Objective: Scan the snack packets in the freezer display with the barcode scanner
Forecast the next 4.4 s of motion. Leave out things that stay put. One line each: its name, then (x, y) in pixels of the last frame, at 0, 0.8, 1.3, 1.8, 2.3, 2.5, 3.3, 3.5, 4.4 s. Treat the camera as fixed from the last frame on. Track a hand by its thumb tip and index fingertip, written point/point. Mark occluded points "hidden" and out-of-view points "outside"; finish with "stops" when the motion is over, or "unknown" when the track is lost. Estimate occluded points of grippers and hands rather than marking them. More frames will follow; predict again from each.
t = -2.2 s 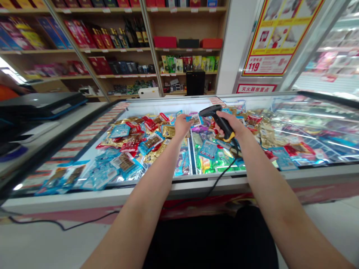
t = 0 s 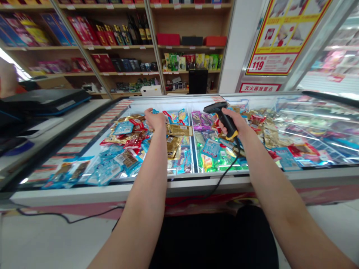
small blue snack packet: (154, 114) (162, 121) stops
light blue snack packet: (211, 148) (211, 148) (213, 139) (213, 137) (202, 122) (202, 120) (200, 118) stops
left hand: (164, 113)/(156, 107) (211, 140)/(210, 129) (212, 145)/(210, 131) (216, 145)/(209, 132) (201, 127)/(199, 121) (197, 122)/(197, 119) (197, 122)/(195, 120) stops

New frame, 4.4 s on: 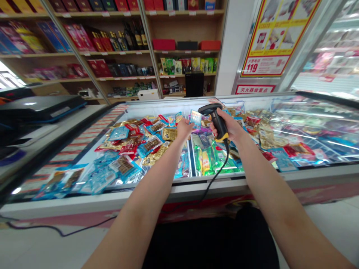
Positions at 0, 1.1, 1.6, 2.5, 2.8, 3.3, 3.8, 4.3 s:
black and yellow barcode scanner: (217, 119) (224, 114) (226, 114) (227, 114) (227, 114) (226, 115) (226, 115) (222, 116)
light blue snack packet: (195, 119) (159, 117) (167, 128) (170, 131) stops
red-edged snack packet: hidden hidden (208, 136) (209, 135) (202, 131) (198, 122) (198, 121) (195, 118)
left hand: (194, 125)/(189, 123) (160, 117)/(159, 115) (173, 120)/(173, 116) (203, 129)/(204, 130) (204, 133)/(196, 132) (191, 121)/(192, 123) (197, 127)/(196, 122) (197, 128)/(194, 126)
right hand: (216, 106)/(210, 119) (224, 102)/(216, 112) (226, 101)/(217, 112) (227, 101)/(218, 110) (226, 101)/(218, 111) (225, 102)/(217, 112) (226, 103)/(217, 112) (222, 104)/(214, 114)

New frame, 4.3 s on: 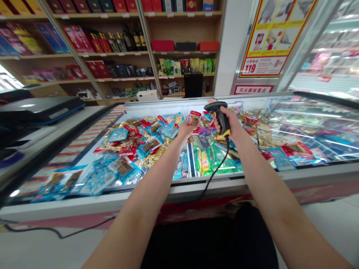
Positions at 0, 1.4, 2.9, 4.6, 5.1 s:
black and yellow barcode scanner: (221, 117) (221, 117) (223, 116) (227, 115) (212, 116)
red-edged snack packet: (194, 119) (191, 117) (182, 113) (158, 124) (158, 124)
red snack packet: hidden hidden hidden (194, 117) (177, 116)
left hand: (196, 128)/(193, 126) (191, 126)/(188, 125) (178, 119)/(178, 117) (197, 119)/(192, 119) (179, 116)/(174, 117)
right hand: (220, 105)/(213, 114) (219, 104)/(213, 117) (221, 102)/(213, 113) (225, 104)/(220, 113) (207, 120)/(210, 119)

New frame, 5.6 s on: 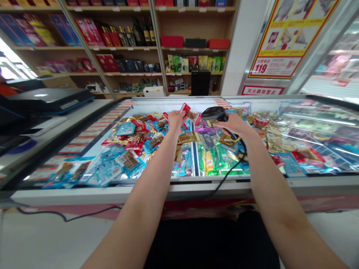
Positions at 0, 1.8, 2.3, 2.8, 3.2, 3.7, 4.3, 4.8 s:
black and yellow barcode scanner: (221, 119) (235, 114) (232, 114) (227, 115) (220, 118) (219, 119) (218, 120) (224, 118)
red snack packet: (183, 112) (171, 131) (171, 131) (171, 131) hidden hidden hidden hidden
gold snack packet: hidden (213, 124) (216, 124) (206, 120) (196, 116) (195, 115) (193, 115) (187, 115)
left hand: (185, 112)/(181, 113) (209, 120)/(206, 120) (213, 126)/(209, 123) unknown
right hand: (215, 126)/(221, 126) (232, 105)/(230, 112) (229, 104)/(228, 112) (223, 108)/(222, 113) (214, 111)/(217, 117) (213, 114)/(215, 121) (212, 115)/(214, 122) (217, 109)/(219, 116)

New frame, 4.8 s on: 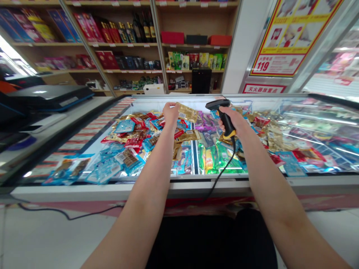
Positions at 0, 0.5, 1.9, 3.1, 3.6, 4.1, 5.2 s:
black and yellow barcode scanner: (224, 116) (232, 114) (240, 110) (233, 113) (227, 115) (219, 120) (220, 120)
gold snack packet: (187, 113) (172, 122) stops
gold foil snack packet: hidden hidden (222, 122) (217, 116) (207, 115) (196, 111) (194, 111)
left hand: (177, 106)/(176, 106) (166, 113)/(164, 109) (235, 148)/(239, 135) (215, 122)/(209, 118) (198, 114)/(196, 113) (194, 113)/(191, 112) (188, 111)/(188, 111)
right hand: (218, 107)/(219, 115) (231, 105)/(229, 112) (238, 100)/(234, 106) (230, 105)/(229, 111) (221, 108)/(220, 114) (213, 114)/(215, 120) (212, 116)/(215, 121)

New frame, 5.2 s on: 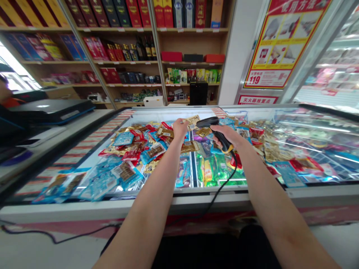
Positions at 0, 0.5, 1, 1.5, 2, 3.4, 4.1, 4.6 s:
black and yellow barcode scanner: (217, 132) (222, 128) (225, 127) (223, 127) (223, 127) (221, 126) (225, 125) (240, 122)
gold foil snack packet: (192, 123) (162, 122) hidden hidden hidden hidden hidden hidden
gold snack packet: (204, 132) (204, 132) (204, 132) (209, 132) (207, 128) (197, 125) (194, 126) hidden
left hand: (187, 123)/(187, 122) (157, 117)/(153, 113) (200, 128)/(198, 128) (207, 134)/(205, 133) (202, 135)/(201, 124) (191, 126)/(192, 123) (188, 123)/(189, 121) (165, 117)/(159, 107)
right hand: (210, 127)/(212, 132) (218, 120)/(218, 127) (221, 120)/(221, 125) (219, 120)/(220, 126) (220, 120)/(220, 126) (218, 116)/(217, 126) (223, 114)/(220, 124) (241, 112)/(237, 120)

